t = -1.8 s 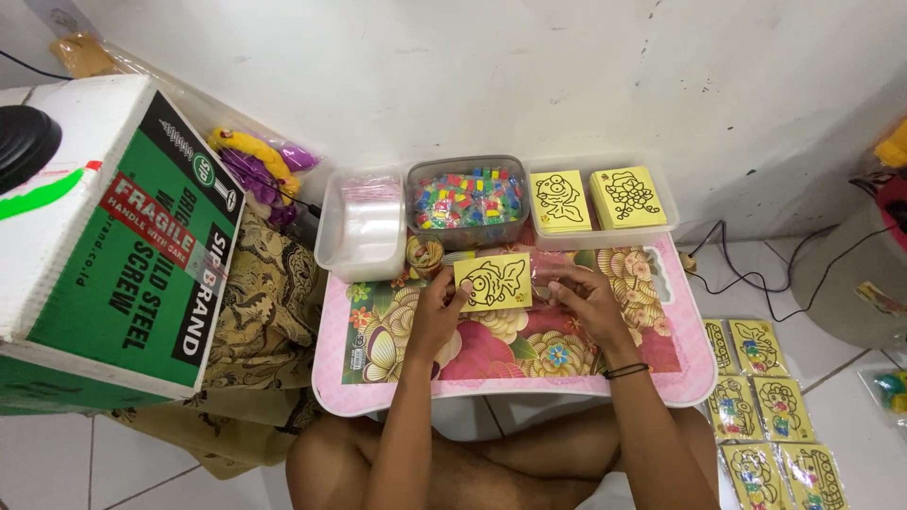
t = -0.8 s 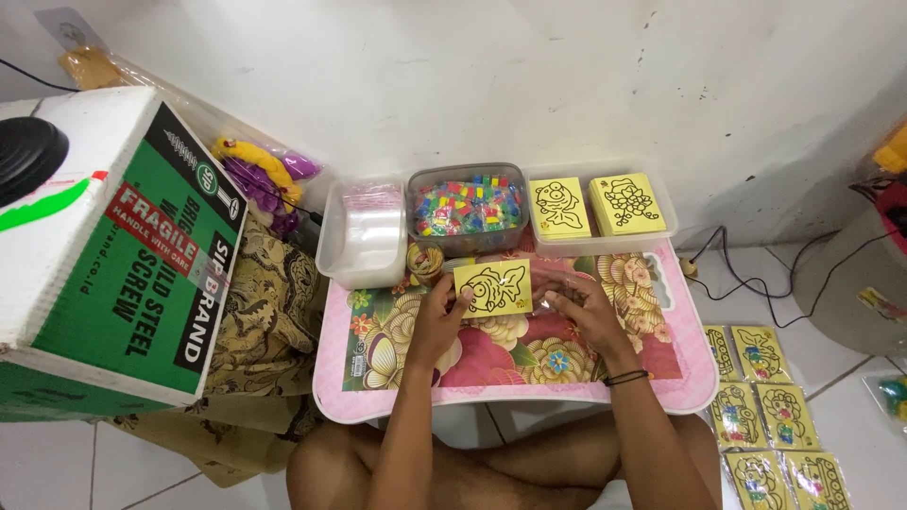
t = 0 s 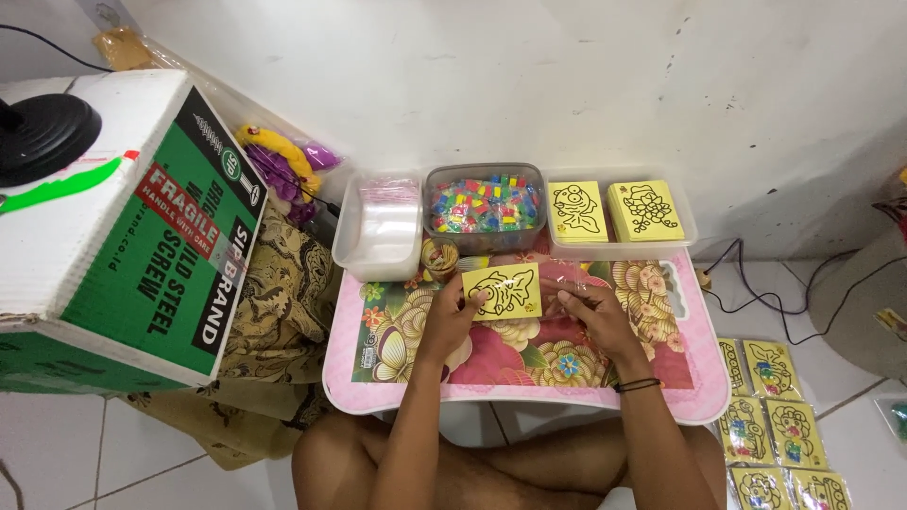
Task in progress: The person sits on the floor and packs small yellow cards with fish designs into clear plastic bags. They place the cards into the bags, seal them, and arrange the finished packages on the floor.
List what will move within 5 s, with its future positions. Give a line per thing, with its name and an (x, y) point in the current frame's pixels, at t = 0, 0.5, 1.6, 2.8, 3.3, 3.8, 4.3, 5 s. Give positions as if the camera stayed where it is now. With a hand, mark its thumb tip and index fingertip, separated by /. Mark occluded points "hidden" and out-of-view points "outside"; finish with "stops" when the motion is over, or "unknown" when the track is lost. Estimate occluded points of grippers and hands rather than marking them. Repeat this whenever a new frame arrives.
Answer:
right hand: (557, 295)/(545, 283) (558, 292)/(554, 293) (561, 292)/(577, 299) (576, 283)/(585, 291) (528, 233)/(536, 247) (455, 266)/(451, 257) (459, 259)/(452, 259) (581, 228)/(588, 229)

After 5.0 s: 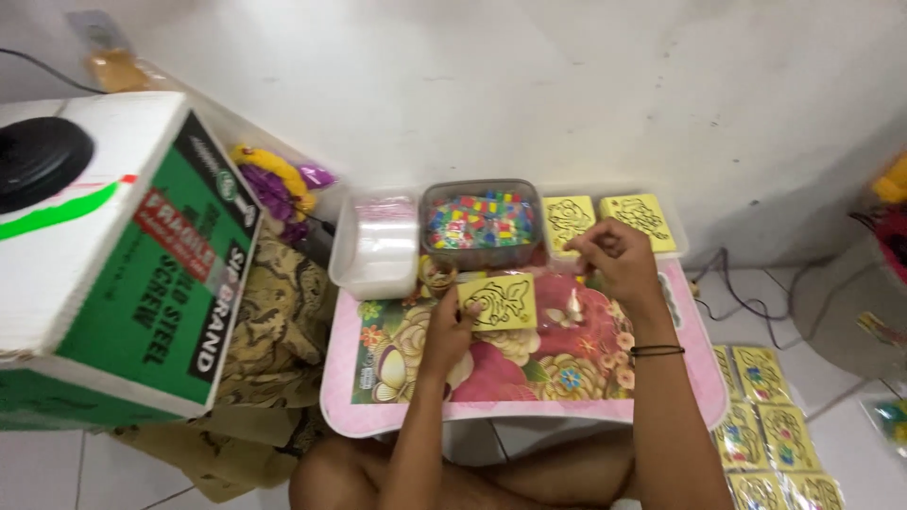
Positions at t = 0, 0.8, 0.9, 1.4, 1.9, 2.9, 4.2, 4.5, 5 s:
thin wooden stick: (575, 246) (614, 280) (604, 285) (614, 285) (605, 286) (593, 288) (604, 285) (616, 282) (608, 287)
right hand: (576, 241)/(582, 242) (608, 279)/(612, 280) (599, 289)/(600, 288) (609, 283)/(609, 283) (600, 291)/(602, 289) (589, 298)/(587, 291) (598, 293)/(599, 287) (610, 283)/(612, 283) (603, 289)/(605, 287)

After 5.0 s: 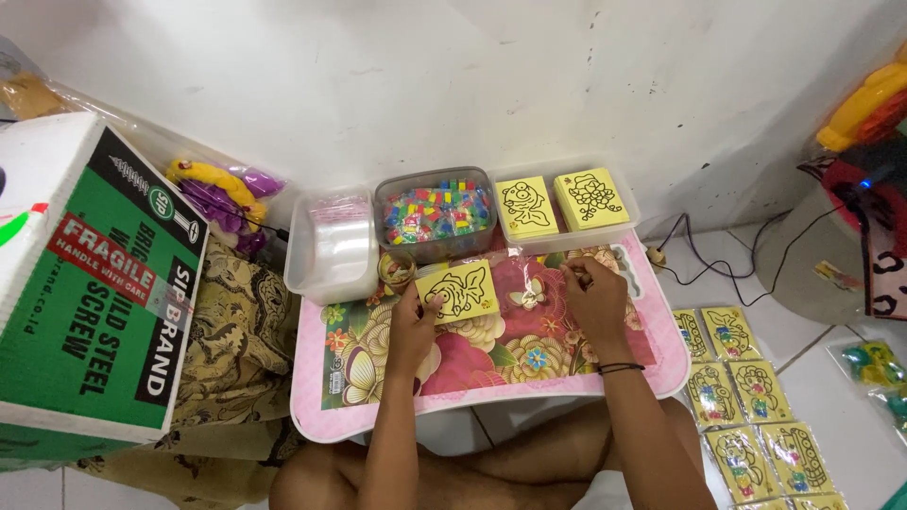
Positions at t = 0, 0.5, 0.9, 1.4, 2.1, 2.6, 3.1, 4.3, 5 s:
right hand: (565, 271)/(566, 269) (563, 281)/(564, 276) (567, 283)/(572, 249) (564, 267)/(559, 261) (564, 268)/(570, 273) (562, 270)/(570, 278) (564, 272)/(569, 278) (563, 275)/(563, 266) (569, 276)/(569, 271)

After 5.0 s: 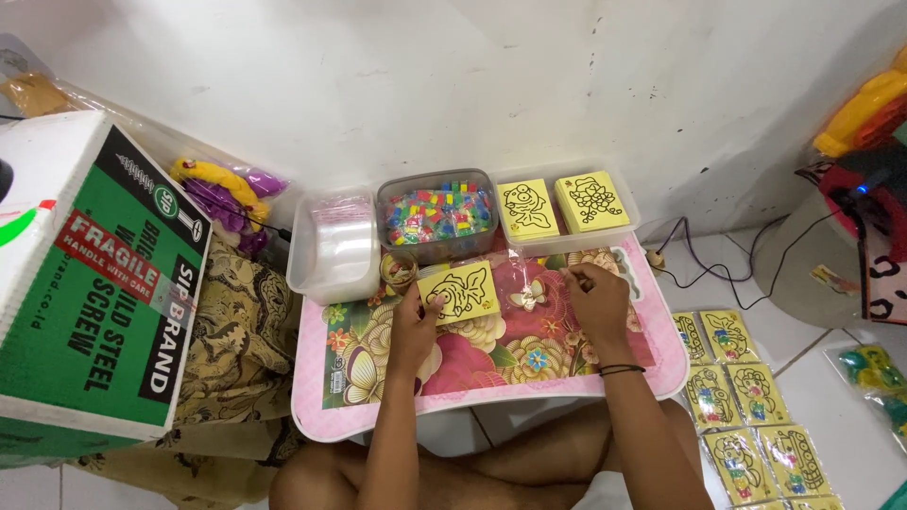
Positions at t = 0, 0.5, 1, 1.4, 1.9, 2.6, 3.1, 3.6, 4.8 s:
yellow fish card: (458, 292) (460, 294) (460, 297) (459, 296) (468, 296) (478, 300) (470, 312) stops
clear plastic bag: (483, 286) (485, 288) (486, 291) (484, 291) (491, 288) (500, 294) (492, 305) stops
thin wooden stick: (570, 271) (574, 271) (555, 272) (544, 276) (524, 276) hidden hidden hidden hidden
left hand: (439, 297)/(430, 275) (440, 297)/(431, 276) (440, 300)/(434, 278) (439, 301)/(433, 280) (449, 299)/(447, 281) (463, 300)/(466, 292) (462, 303)/(464, 304) stops
right hand: (569, 277)/(568, 273) (574, 275)/(576, 274) (554, 275)/(568, 260) (557, 271)/(555, 267) (516, 275)/(518, 270) (493, 281)/(495, 271) (487, 298)/(485, 290) (497, 292)/(494, 285) (496, 300)/(483, 287)

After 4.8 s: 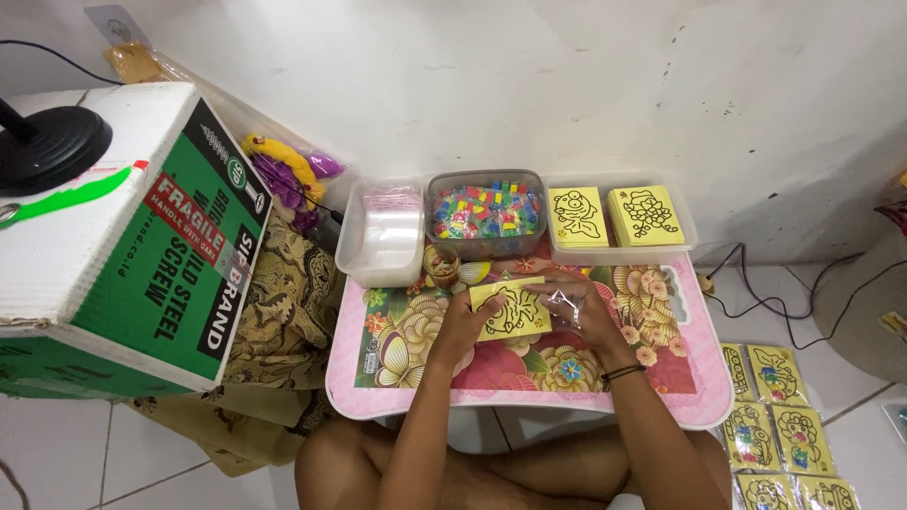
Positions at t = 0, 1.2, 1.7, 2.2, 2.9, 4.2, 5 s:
yellow fish card: (510, 309) (510, 307) (508, 308) (508, 307) (508, 304) (495, 298) (507, 299)
small multicolored packet: hidden hidden hidden hidden hidden (513, 215) (599, 275)
left hand: (506, 298)/(503, 304) (503, 298)/(505, 302) (505, 297)/(504, 303) (505, 298)/(502, 301) (499, 290)/(504, 296) (480, 286)/(485, 291) (492, 291)/(495, 294)
right hand: (538, 303)/(526, 288) (575, 283)/(533, 276) (585, 293)/(568, 276) (562, 280)/(532, 269) (605, 223)/(590, 217) (515, 214)/(517, 213) (615, 277)/(615, 274)

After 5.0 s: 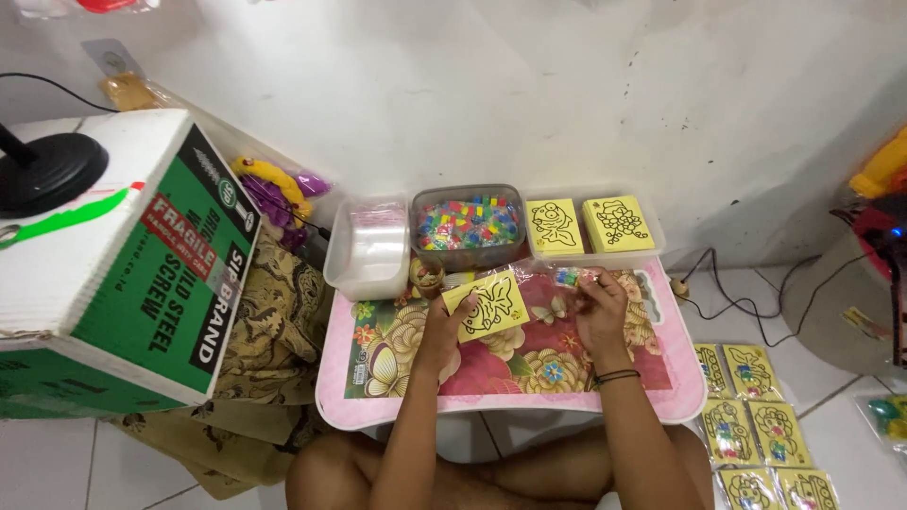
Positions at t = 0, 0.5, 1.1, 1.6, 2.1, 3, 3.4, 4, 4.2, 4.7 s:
clear plastic bag: (507, 297) (513, 307) (514, 315) stops
small multicolored packet: (570, 278) (522, 303) (507, 313) (506, 315) (504, 319) (506, 325) (506, 320) (496, 327) stops
left hand: (471, 297)/(475, 300) (481, 301)/(484, 303) (484, 309)/(488, 307) (483, 310)/(489, 306) (485, 311)/(491, 305) stops
right hand: (584, 279)/(585, 275) (532, 306)/(536, 296) (520, 319)/(530, 280) (519, 323)/(525, 305) (520, 329)/(522, 314) (520, 316)/(528, 316) (518, 322)/(518, 308) (513, 328)/(518, 315) (515, 326)/(519, 313) (521, 327)/(522, 314)

